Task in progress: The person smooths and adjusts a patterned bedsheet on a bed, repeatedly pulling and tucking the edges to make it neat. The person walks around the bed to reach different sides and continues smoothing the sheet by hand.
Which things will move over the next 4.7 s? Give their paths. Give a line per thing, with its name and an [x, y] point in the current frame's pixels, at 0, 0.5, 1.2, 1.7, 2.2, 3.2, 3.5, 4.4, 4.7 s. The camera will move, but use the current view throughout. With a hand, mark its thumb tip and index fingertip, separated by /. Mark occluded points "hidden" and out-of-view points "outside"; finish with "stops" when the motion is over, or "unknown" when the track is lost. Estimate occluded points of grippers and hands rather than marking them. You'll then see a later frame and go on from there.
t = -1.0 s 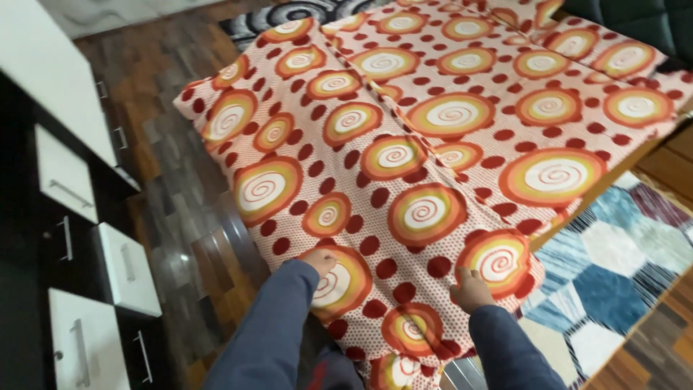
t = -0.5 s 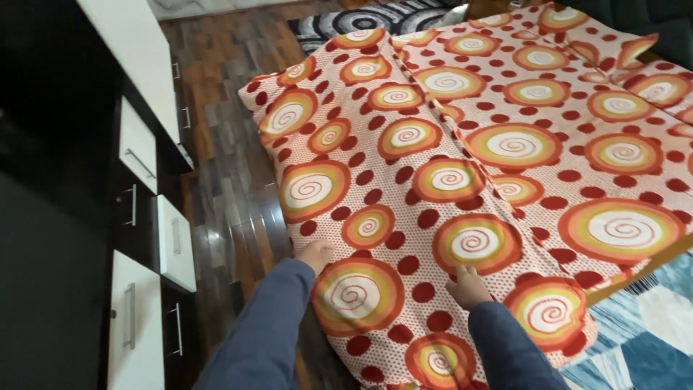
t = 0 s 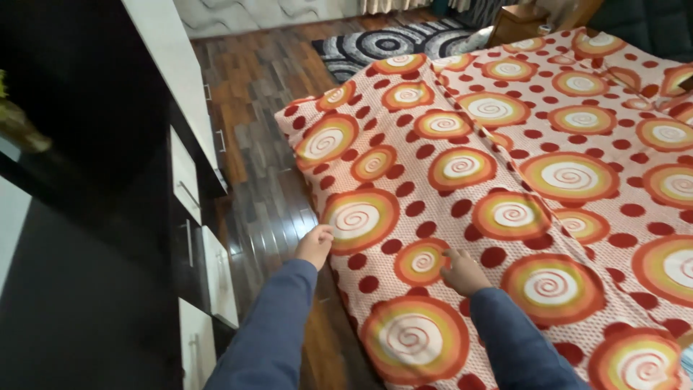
left hand: [327, 240]/[333, 231] [262, 202]/[272, 197] [254, 120]/[264, 119] [248, 85]/[257, 84] [239, 50]/[248, 52] [273, 15]/[280, 17] [276, 6]/[283, 8] [329, 22]/[333, 26] [350, 30]/[354, 34]
right hand: [442, 268]/[443, 253] [362, 213]/[366, 199] [337, 135]/[339, 128] [319, 97]/[321, 92] [300, 80]/[303, 77] [317, 38]/[320, 39] [309, 27]/[313, 28] [342, 44]/[346, 47] [358, 54]/[363, 57]

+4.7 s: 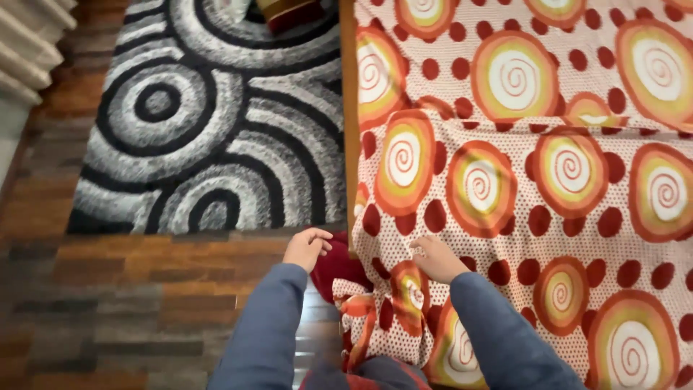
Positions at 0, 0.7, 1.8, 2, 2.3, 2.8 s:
folded bedsheet with orange swirls and red dots: [552, 244] [552, 244] [552, 234] [556, 237] [557, 243] [574, 251]
left hand: [317, 242]/[331, 239] [369, 187]/[381, 190] [400, 194]/[388, 183] [402, 199]/[377, 188] [401, 203]/[379, 195] [433, 223]/[427, 221]
right hand: [415, 261]/[410, 249] [431, 258]/[434, 251] [403, 308]/[410, 302] [403, 323]/[404, 322] [400, 335]/[400, 333] [412, 345]/[412, 340]

